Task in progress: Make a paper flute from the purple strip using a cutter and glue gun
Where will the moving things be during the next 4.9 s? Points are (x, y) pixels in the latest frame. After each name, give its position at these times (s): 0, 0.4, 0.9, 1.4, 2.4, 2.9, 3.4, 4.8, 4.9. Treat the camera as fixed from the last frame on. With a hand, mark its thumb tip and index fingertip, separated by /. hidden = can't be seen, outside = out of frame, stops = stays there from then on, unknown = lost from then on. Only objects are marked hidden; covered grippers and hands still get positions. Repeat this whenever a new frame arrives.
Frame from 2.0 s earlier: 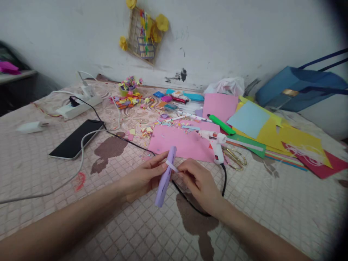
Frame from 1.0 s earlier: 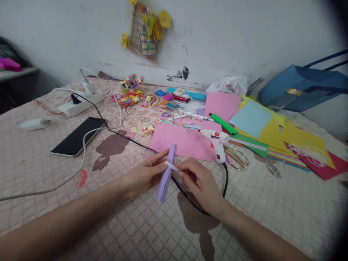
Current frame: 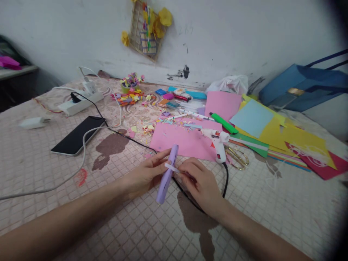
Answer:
purple paper flute: (167, 174) (168, 174) (169, 176) (169, 178) (169, 179) (170, 181) (170, 181) (169, 179) (167, 177)
translucent glue stick: (173, 169) (172, 171) (175, 171) (175, 167) (176, 167) (179, 160) (179, 159) (175, 166) (170, 170)
left hand: (172, 165)/(175, 150) (174, 164)/(175, 151) (174, 165)/(177, 151) (175, 168)/(177, 152) (175, 169)/(179, 153) (176, 170)/(182, 162) (178, 173)/(183, 166) (176, 170)/(180, 157) (176, 171)/(179, 154)
right hand: (180, 174)/(178, 176) (179, 175)/(175, 175) (182, 175)/(180, 175) (183, 171)/(179, 172) (184, 171)/(179, 172) (184, 166)/(181, 171) (186, 165)/(183, 168) (181, 172)/(179, 174) (180, 175)/(177, 176)

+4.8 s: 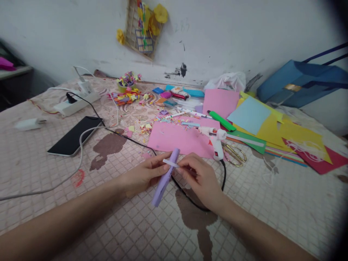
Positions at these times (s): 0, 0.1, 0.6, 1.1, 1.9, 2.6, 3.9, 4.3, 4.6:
purple paper flute: (166, 178) (165, 176) (166, 172) (166, 172) (165, 169) (164, 165) (165, 171) (161, 181) (162, 181)
translucent glue stick: (172, 164) (168, 168) (171, 162) (170, 168) (163, 179) (169, 179) (181, 153) stops
left hand: (173, 168)/(177, 156) (173, 169)/(176, 152) (169, 162)/(172, 148) (171, 163)/(173, 149) (169, 160)/(171, 147) (168, 156)/(171, 151) (172, 167)/(170, 165) (175, 179)/(166, 175) (174, 182)/(165, 175)
right hand: (179, 170)/(176, 172) (177, 173)/(174, 174) (178, 169)/(176, 173) (176, 172)/(175, 177) (174, 182)/(168, 182) (174, 185)/(173, 184) (183, 158)/(182, 170) (185, 159)/(184, 168) (185, 161)/(181, 163)

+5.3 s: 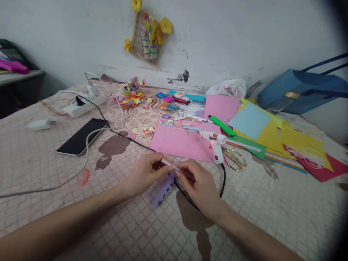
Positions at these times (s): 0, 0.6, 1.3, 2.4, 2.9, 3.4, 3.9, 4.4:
purple paper flute: (166, 186) (166, 186) (166, 186) (166, 186) (169, 183) (163, 164) (169, 175) (168, 174)
translucent glue stick: (170, 165) (172, 160) (170, 167) (146, 111) hidden hidden hidden hidden
left hand: (175, 168)/(173, 169) (169, 157)/(166, 167) (166, 158)/(163, 170) (150, 109)/(149, 105) (181, 177)/(176, 167) (172, 151)/(172, 151) (179, 162)/(183, 162) (184, 171)/(181, 168)
right hand: (179, 173)/(177, 171) (182, 172)/(179, 171) (178, 175)/(175, 180) (189, 165)/(184, 168) (188, 164)/(182, 162) (185, 168)/(183, 169) (183, 161)/(180, 154) (185, 161)/(184, 162)

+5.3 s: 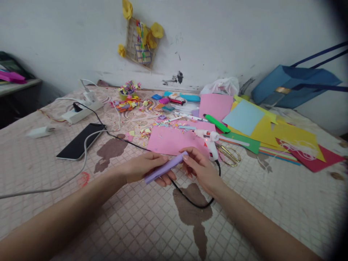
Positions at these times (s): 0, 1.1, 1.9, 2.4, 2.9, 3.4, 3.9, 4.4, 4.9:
purple paper flute: (166, 167) (171, 169) (172, 171) (177, 169) (183, 181) (182, 185) (179, 176) (179, 170) (181, 171)
left hand: (172, 162)/(176, 170) (174, 181)/(173, 184) (178, 179)/(177, 183) (181, 174)/(178, 179) (197, 166)/(192, 175) (189, 188)/(186, 192) (180, 202)/(179, 193) (157, 204)/(155, 204) (179, 175)/(178, 170)
right hand: (183, 156)/(181, 153) (185, 155)/(185, 160) (183, 159)/(181, 160) (186, 154)/(184, 160) (191, 154)/(190, 163) (191, 156)/(189, 164) (186, 159)/(186, 166) (187, 154)/(187, 161) (188, 153)/(187, 161)

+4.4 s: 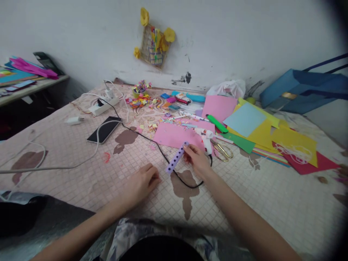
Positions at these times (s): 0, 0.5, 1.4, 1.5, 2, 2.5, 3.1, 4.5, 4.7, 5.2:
purple paper flute: (177, 158) (177, 158) (167, 152) (164, 149) (144, 136) (144, 137) (145, 136) (144, 136) (143, 136) (145, 133)
left hand: (158, 180)/(156, 181) (176, 160)/(176, 158) (174, 149)/(168, 145) (171, 146)/(165, 142) (152, 132)/(145, 129) (150, 132)/(145, 129) (150, 132)/(146, 128) (147, 131)/(145, 127) (145, 131)/(143, 127) (151, 141)/(146, 128)
right hand: (184, 146)/(184, 152) (185, 145)/(184, 152) (178, 168)/(183, 171) (176, 179)/(182, 178) (175, 176)/(179, 181) (190, 152)/(192, 163) (196, 154)/(200, 162) (208, 147)/(208, 143) (206, 147)/(206, 143) (205, 146)/(206, 144)

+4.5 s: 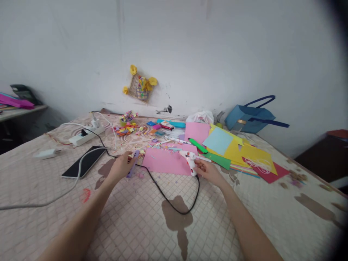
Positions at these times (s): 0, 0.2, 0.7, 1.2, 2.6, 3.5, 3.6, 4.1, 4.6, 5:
purple paper flute: (133, 164) (133, 164) (135, 161) (134, 155) (130, 151) (128, 154) stops
white glue gun: (190, 159) (190, 159) (190, 160) (193, 157) hidden (143, 134) stops
pink paper sheet: (167, 161) (167, 161) (167, 161) (167, 161) (167, 161) (168, 159) (169, 159) (168, 158) (169, 168) (173, 173)
left hand: (136, 158)/(133, 154) (134, 158)/(131, 154) (140, 168)/(134, 155) (133, 164)/(133, 151) (129, 161)/(130, 149) (145, 171)/(151, 170) (146, 170)/(149, 171) (146, 163)/(148, 164) (150, 169)/(151, 168) (158, 188)/(163, 187)

